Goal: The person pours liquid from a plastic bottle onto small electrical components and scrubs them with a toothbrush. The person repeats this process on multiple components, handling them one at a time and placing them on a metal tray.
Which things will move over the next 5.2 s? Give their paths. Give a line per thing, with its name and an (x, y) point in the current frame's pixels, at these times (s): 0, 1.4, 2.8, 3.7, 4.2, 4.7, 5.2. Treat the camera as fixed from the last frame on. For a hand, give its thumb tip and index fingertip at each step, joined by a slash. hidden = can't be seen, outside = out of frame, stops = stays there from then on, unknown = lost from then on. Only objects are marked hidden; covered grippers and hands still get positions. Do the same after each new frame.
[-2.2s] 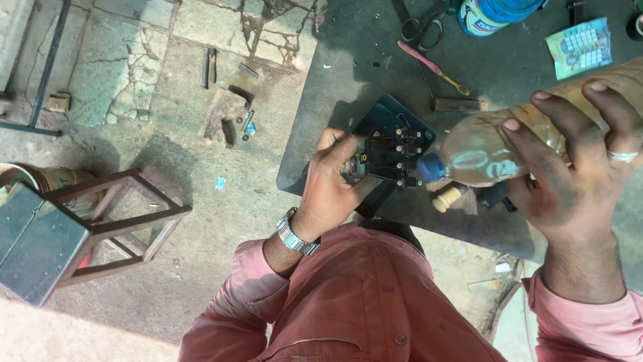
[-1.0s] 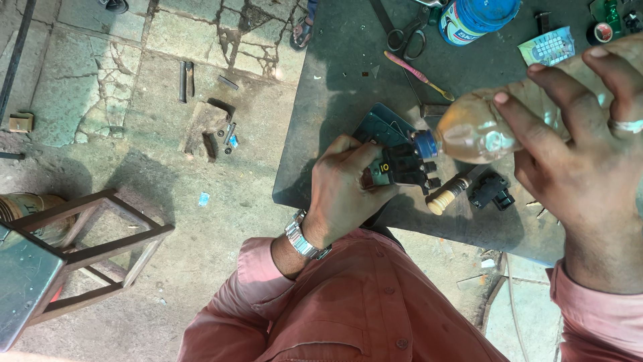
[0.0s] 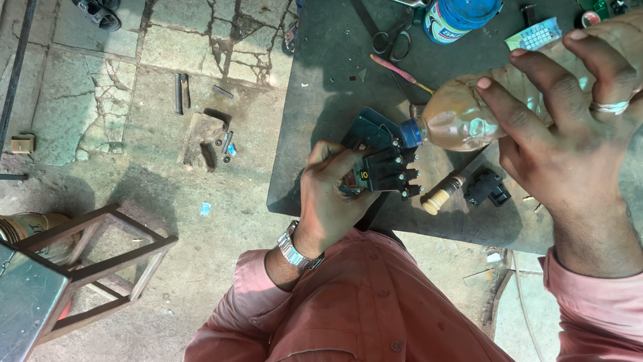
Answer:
plastic bottle with blue cap: (532, 93) (518, 128) (548, 131) (572, 136) (573, 136) (563, 146) (553, 150)
black contactor assembly with metal bracket: (385, 171) (373, 165) (377, 153) (387, 153) stops
left hand: (384, 185)/(371, 152) (374, 174)/(356, 141) (373, 172)/(352, 139) (387, 175)/(375, 142) (385, 169)/(377, 143) stops
right hand: (510, 117)/(489, 95) (494, 162)/(466, 130) (547, 146)/(525, 119) (583, 150)/(552, 111) (588, 150)/(556, 112) (573, 160)/(539, 126) (562, 173)/(529, 135)

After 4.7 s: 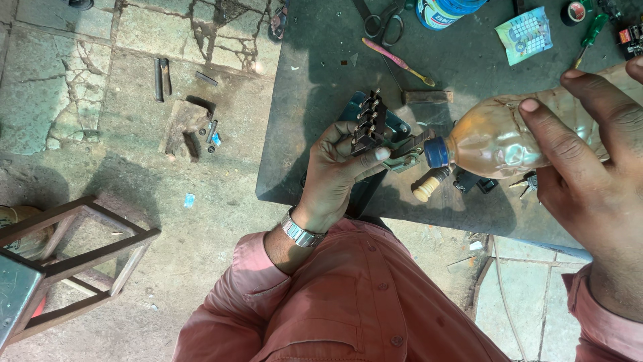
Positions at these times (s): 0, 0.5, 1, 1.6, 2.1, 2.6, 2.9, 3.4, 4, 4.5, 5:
plastic bottle with blue cap: (553, 129) (543, 133) (541, 138) (558, 128) (567, 135) (570, 140) (571, 136) (566, 135) (561, 147) (555, 151) (554, 150)
black contactor assembly with metal bracket: (380, 135) (380, 136) (381, 135) (381, 148) (391, 170) (394, 173) (396, 178) (397, 180) (396, 165) (396, 161) (400, 157)
left hand: (377, 152)/(367, 131) (378, 151)/(371, 131) (380, 153)/(372, 133) (386, 162)/(373, 125) (392, 174)/(382, 130) (394, 174)/(385, 132) (396, 178)/(388, 138) (398, 181)/(389, 142) (392, 176)/(389, 132) (387, 173)/(382, 131) (392, 178)/(383, 128)
right hand: (560, 143)/(531, 109) (550, 156)/(521, 118) (542, 161)/(514, 120) (565, 142)/(546, 107) (585, 153)/(561, 110) (585, 158)/(565, 115) (580, 154)/(568, 111) (582, 156)/(561, 113) (563, 162)/(560, 121) (559, 166)/(554, 127) (573, 173)/(562, 131)

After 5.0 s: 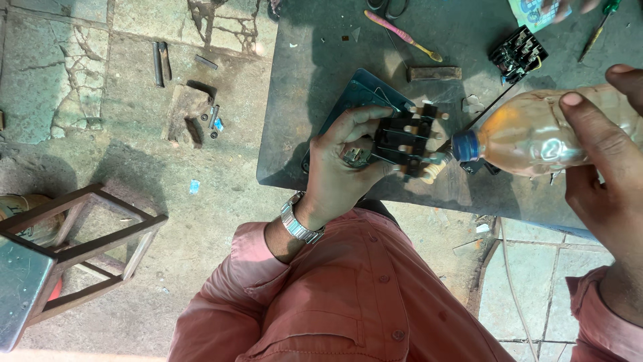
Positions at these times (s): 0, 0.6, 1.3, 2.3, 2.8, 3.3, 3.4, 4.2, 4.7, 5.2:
plastic bottle with blue cap: (573, 129) (546, 120) (538, 117) (587, 99) (577, 124) (557, 136) stops
black contactor assembly with metal bracket: (404, 141) (410, 148) (413, 153) (399, 140) (390, 129) (376, 120) (370, 120) (354, 164) (418, 190) (427, 184)
pink and yellow toothbrush: (404, 36) (404, 36) (404, 36) (404, 36) (404, 36) (404, 36) (404, 36) (408, 58) (394, 131) (380, 118)
left hand: (395, 164)/(385, 110) (404, 159)/(403, 113) (411, 165)/(411, 114) (389, 153)/(372, 97) (381, 151)/(359, 100) (372, 142)/(352, 98) (365, 145)/(344, 98) (350, 178)/(346, 139) (410, 199)/(422, 165) (420, 190)/(431, 159)
right hand: (593, 154)/(581, 107) (564, 134)/(532, 90) (551, 132)/(522, 93) (549, 129)/(608, 91) (531, 140)/(592, 123) (560, 190)/(627, 192) (571, 198)/(622, 207) (455, 63)/(460, 59) (459, 100)/(457, 90) (535, 162)/(618, 155)

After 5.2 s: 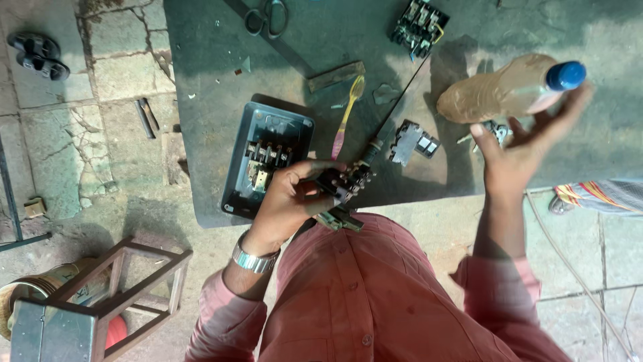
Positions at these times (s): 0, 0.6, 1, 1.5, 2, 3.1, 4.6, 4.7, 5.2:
plastic bottle with blue cap: (507, 88) (424, 41) (372, 41) (354, 51) (356, 51) (531, 45) (468, 89) stops
black contactor assembly with metal bracket: (342, 191) (317, 200) (303, 206) (303, 206) (302, 206) (310, 193) (275, 197) (274, 199) (279, 201)
pink and yellow toothbrush: (347, 117) (347, 117) (347, 117) (347, 117) (347, 117) (347, 117) (347, 124) (347, 130) (356, 128)
left hand: (335, 200)/(341, 164) (312, 210)/(313, 179) (301, 214)/(302, 182) (301, 215)/(302, 182) (302, 215)/(301, 181) (305, 206)/(307, 170) (278, 202)/(263, 165) (278, 205)/(255, 158) (272, 209)/(252, 160)
right hand: (475, 131)/(581, 97) (423, 82)/(396, 46) (392, 64)/(347, 45) (373, 59)/(322, 50) (378, 63)/(323, 47) (518, 59)/(565, 25) (327, 148)/(309, 134) (327, 153)/(307, 143) (331, 148)/(312, 145)

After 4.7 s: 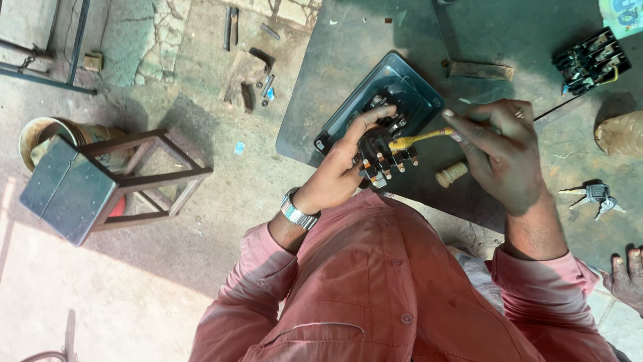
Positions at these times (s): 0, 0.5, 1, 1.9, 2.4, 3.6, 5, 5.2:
black contactor assembly with metal bracket: (383, 155) (387, 158) (385, 142) (389, 162) (391, 164) (393, 169) (385, 154) (397, 155)
pink and yellow toothbrush: (444, 132) (452, 136) (451, 143) (441, 142) (442, 142) (447, 147) (449, 150) (478, 128)
left hand: (379, 163)/(392, 107) (368, 165)/(392, 107) (384, 150)/(393, 92) (385, 165)/(402, 129) (376, 169)/(403, 130) (373, 168)/(408, 134) (373, 162)/(400, 120) (364, 157)/(403, 110)
right hand: (452, 137)/(447, 115) (458, 133)/(446, 122) (458, 133)/(448, 120) (450, 152)/(444, 127) (449, 153)/(444, 133) (446, 154)/(445, 133) (447, 152)/(449, 133) (481, 137)/(487, 116)

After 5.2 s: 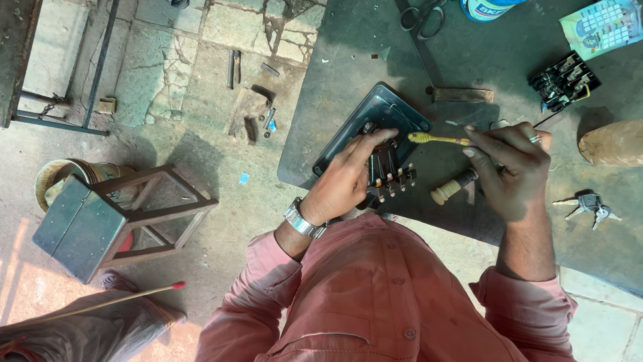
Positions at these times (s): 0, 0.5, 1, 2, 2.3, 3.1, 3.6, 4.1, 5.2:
black contactor assembly with metal bracket: (387, 171) (383, 156) (378, 149) (367, 152) stops
pink and yellow toothbrush: (463, 142) (457, 154) (438, 167) (417, 158) (421, 156) (423, 151) (446, 147) (444, 157) (428, 157)
left hand: (357, 174)/(389, 129) (374, 163)/(371, 131) (385, 156)/(383, 138) (366, 155)/(363, 132) (366, 153)/(365, 132) (363, 154)/(360, 134) (358, 154)/(351, 130) (360, 163)/(370, 151) (365, 162)/(373, 161)
right hand: (466, 150)/(468, 131) (460, 162)/(462, 146) (444, 180)/(442, 165) (434, 168)/(434, 160) (437, 165)/(434, 154) (435, 161)/(433, 151) (445, 154)/(446, 144) (449, 162)/(451, 154) (436, 164)/(437, 157)

